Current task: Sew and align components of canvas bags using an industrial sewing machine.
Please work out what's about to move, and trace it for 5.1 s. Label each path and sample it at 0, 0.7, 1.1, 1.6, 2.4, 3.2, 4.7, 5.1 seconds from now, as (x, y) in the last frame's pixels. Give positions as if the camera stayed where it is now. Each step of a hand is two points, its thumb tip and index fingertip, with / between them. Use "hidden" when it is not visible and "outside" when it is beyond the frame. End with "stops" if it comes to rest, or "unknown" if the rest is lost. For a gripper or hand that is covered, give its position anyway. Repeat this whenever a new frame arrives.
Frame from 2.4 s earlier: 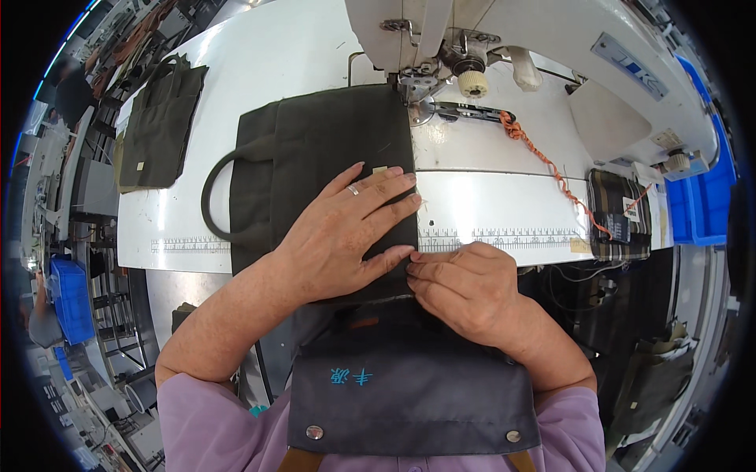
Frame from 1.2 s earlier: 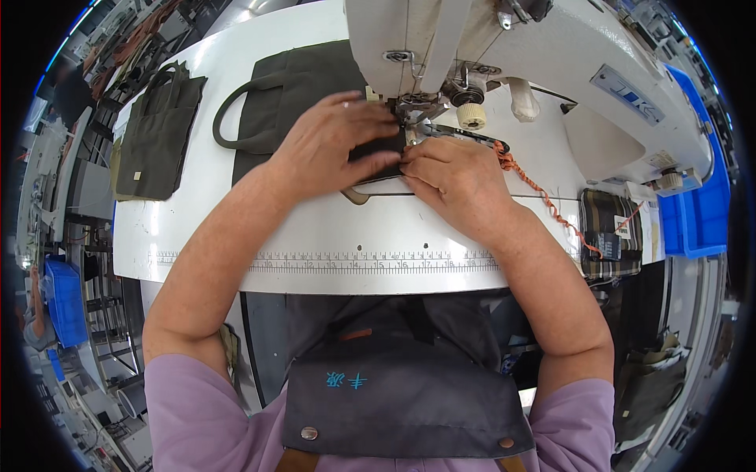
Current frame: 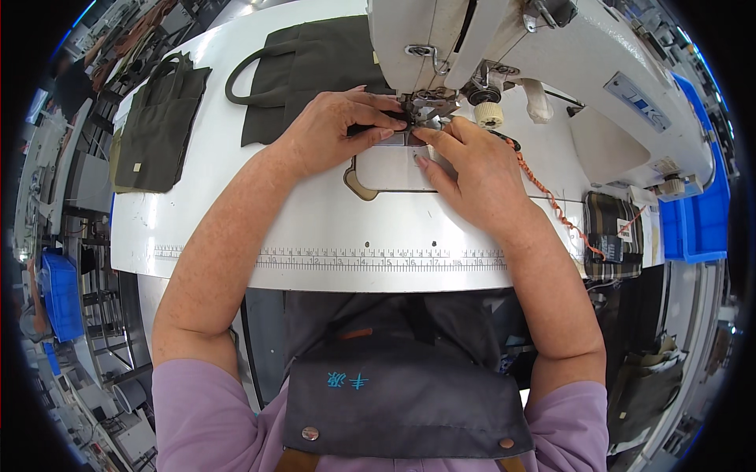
dark olive canvas bag panel with handle: (317, 77) (299, 99) (298, 101) (288, 114) (296, 197) (309, 200) (317, 195) (317, 192)
black thread snips with orange cord: (503, 139) (503, 139) (503, 139) (503, 139) (503, 139) (474, 127) (433, 207) (439, 214)
left hand: (382, 133)/(399, 123) (376, 149)/(400, 123) (381, 151)/(401, 122) (382, 159)/(400, 124) (396, 207)/(407, 162) (413, 197)/(391, 175) (380, 191)/(396, 176) (384, 201)/(403, 181)
right hand: (426, 162)/(426, 136) (427, 156)/(420, 134) (427, 153)/(426, 133) (427, 153)/(426, 135) (428, 149)/(419, 132) (465, 134)/(468, 120) (426, 208)/(414, 195) (436, 217)/(420, 200)

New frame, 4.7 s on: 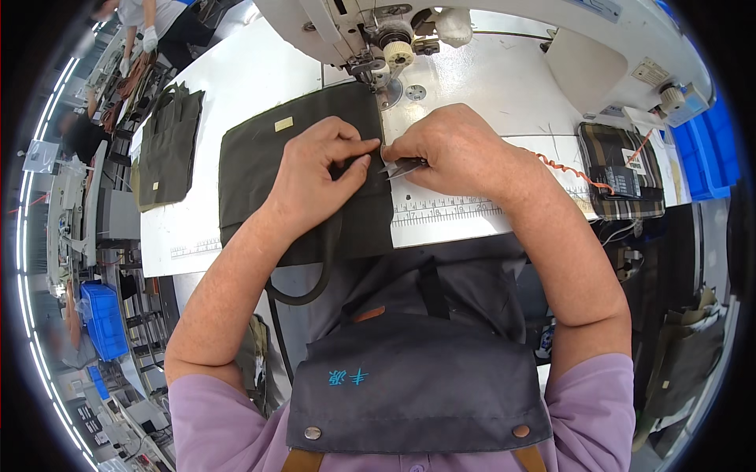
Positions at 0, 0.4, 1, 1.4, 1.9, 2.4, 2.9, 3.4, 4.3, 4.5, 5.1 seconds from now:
dark olive canvas bag panel with handle: (301, 175) (300, 172) (297, 154) (295, 126) (289, 118) (294, 118) (290, 116) (286, 92) (283, 204) (260, 244) (231, 266)
black thread snips with orange cord: (409, 165) (416, 171) (414, 151) (416, 138) (410, 147) (412, 147) (410, 142) (420, 124) (449, 85) (449, 90) (465, 81)
left hand: (360, 161)/(372, 144) (363, 169)/(378, 147) (377, 155)/(374, 123) (374, 113)/(363, 91) (358, 122)/(367, 103) (362, 146)/(369, 120) (376, 144)/(367, 105) (357, 106)/(359, 87) (285, 313)/(268, 299) (249, 320)/(225, 320) (130, 315)/(153, 313)
right hand: (407, 169)/(394, 159) (419, 175)/(400, 162) (414, 157)/(394, 128) (419, 143)/(400, 116) (411, 152)/(390, 129) (414, 153)/(393, 127) (411, 146)/(392, 109) (421, 132)/(404, 107) (437, 93)/(431, 68) (439, 94)/(430, 70) (389, 120)/(354, 117)

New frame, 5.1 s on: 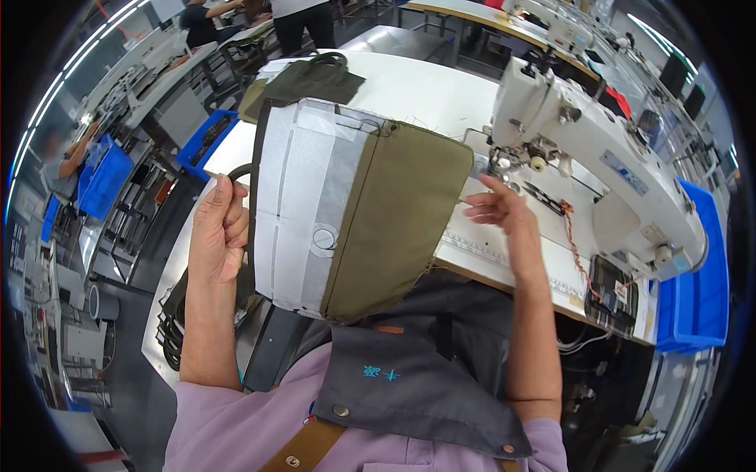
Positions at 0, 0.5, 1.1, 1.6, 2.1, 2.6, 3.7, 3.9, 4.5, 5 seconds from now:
dark olive canvas bag panel with handle: (348, 210) (411, 238) (357, 224) (188, 253) (196, 269) (217, 277) hidden hidden hidden hidden
left hand: (217, 173)/(240, 191) (281, 174)/(297, 194) (277, 172)/(291, 188) (123, 253)/(133, 257) (171, 285)/(176, 283) (182, 251)/(171, 251) (594, 274)/(595, 254) (595, 282)/(598, 256) (595, 280)/(600, 251) (556, 314)/(596, 257)
right hand: (513, 194)/(483, 180) (504, 230)/(495, 233) (519, 237)/(512, 240) (523, 232)/(516, 238) (510, 245)/(506, 249) (507, 283)/(502, 283) (629, 327)/(617, 329) (627, 332)/(614, 333) (627, 341)/(619, 341) (628, 335)/(620, 335)

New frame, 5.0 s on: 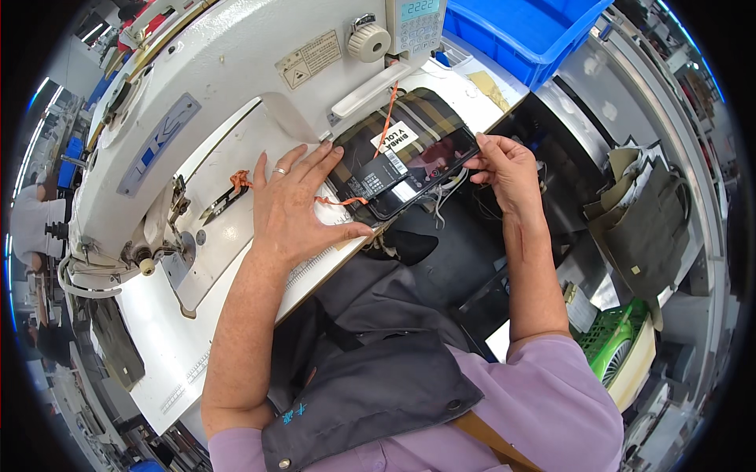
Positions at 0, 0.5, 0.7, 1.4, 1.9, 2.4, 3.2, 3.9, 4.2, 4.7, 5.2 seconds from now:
plaid pouch with tags: (393, 144) (392, 144) (389, 143) (378, 134) (378, 134) (377, 129) (375, 127) (375, 126) (371, 131) stops
black smartphone: (426, 173) (425, 174) (404, 146) stops
left hand: (367, 240)/(329, 148) (338, 159)/(314, 154) (331, 155)/(313, 158) (318, 139)/(302, 140) (329, 157)/(310, 153) (320, 152)/(311, 151) (316, 154)/(303, 150) (308, 156)/(299, 144) (295, 234)/(291, 215) (204, 320)/(195, 310) (187, 327)/(179, 320)
right hand: (480, 133)/(472, 141) (483, 123)/(480, 136) (452, 98)/(456, 96) (404, 81)/(413, 81) (411, 89)/(411, 81) (408, 83)/(414, 72) (419, 80)/(415, 75) (424, 65)/(421, 61) (437, 53)/(433, 53) (494, 126)/(480, 127) (289, 325)/(289, 321)

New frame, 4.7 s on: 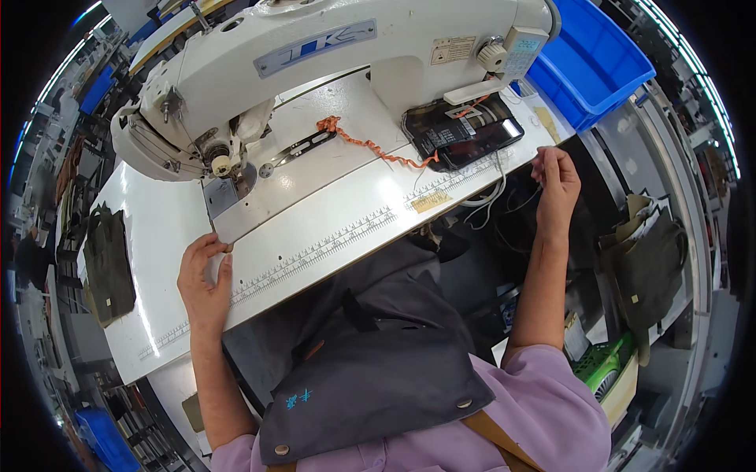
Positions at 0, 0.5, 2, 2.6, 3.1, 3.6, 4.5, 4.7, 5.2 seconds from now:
dark olive canvas bag panel with handle: (109, 265) (109, 265) (103, 276) (96, 281) (91, 336) (195, 289) (200, 281) (199, 280) (200, 273)
black thread snips with orange cord: (302, 146) (302, 146) (302, 146) (302, 146) (302, 146) (302, 146) (310, 144) (273, 200) (264, 206)
left hand: (229, 260)/(223, 246) (205, 263)/(199, 252) (126, 227)/(123, 223) (78, 256)/(79, 254) (56, 269)/(54, 270) (239, 208)/(230, 196) (250, 228)/(246, 218) (248, 228)/(242, 218) (246, 227)/(241, 224)
right hand: (550, 149)/(537, 148) (342, 277)/(343, 272) (211, 283)/(190, 273) (136, 289)/(127, 264) (154, 310)/(140, 279) (308, 260)/(285, 252) (322, 148)/(310, 144) (274, 185)/(268, 180) (263, 210)/(263, 200)

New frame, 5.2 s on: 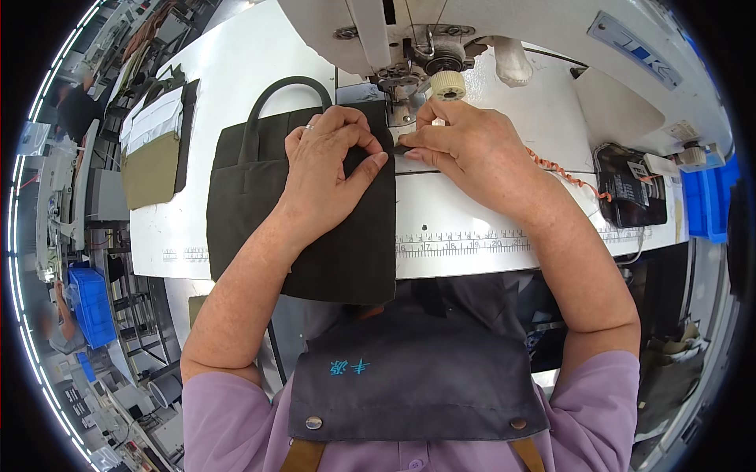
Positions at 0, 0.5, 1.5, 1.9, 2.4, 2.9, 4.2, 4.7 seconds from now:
dark olive canvas bag panel with handle: (302, 203) (302, 204) (298, 208) (300, 208) (298, 208) (301, 213) (295, 218) (293, 222)
black thread snips with orange cord: (413, 149) (411, 150) (409, 151) (410, 151) (410, 150) (420, 150) (451, 205) (453, 244)
left hand: (378, 162)/(372, 154) (376, 160)/(368, 156) (377, 159)/(364, 155) (381, 155)/(370, 153) (382, 150)/(373, 147) (373, 161)/(360, 151) (386, 252)/(368, 256) (370, 256)/(368, 262)
right hand: (413, 154)/(415, 141) (422, 155)/(429, 148) (429, 156)/(423, 148) (421, 154)/(426, 149) (418, 156)/(424, 152) (411, 159)/(424, 147) (415, 233)/(402, 225) (412, 251)/(399, 238)

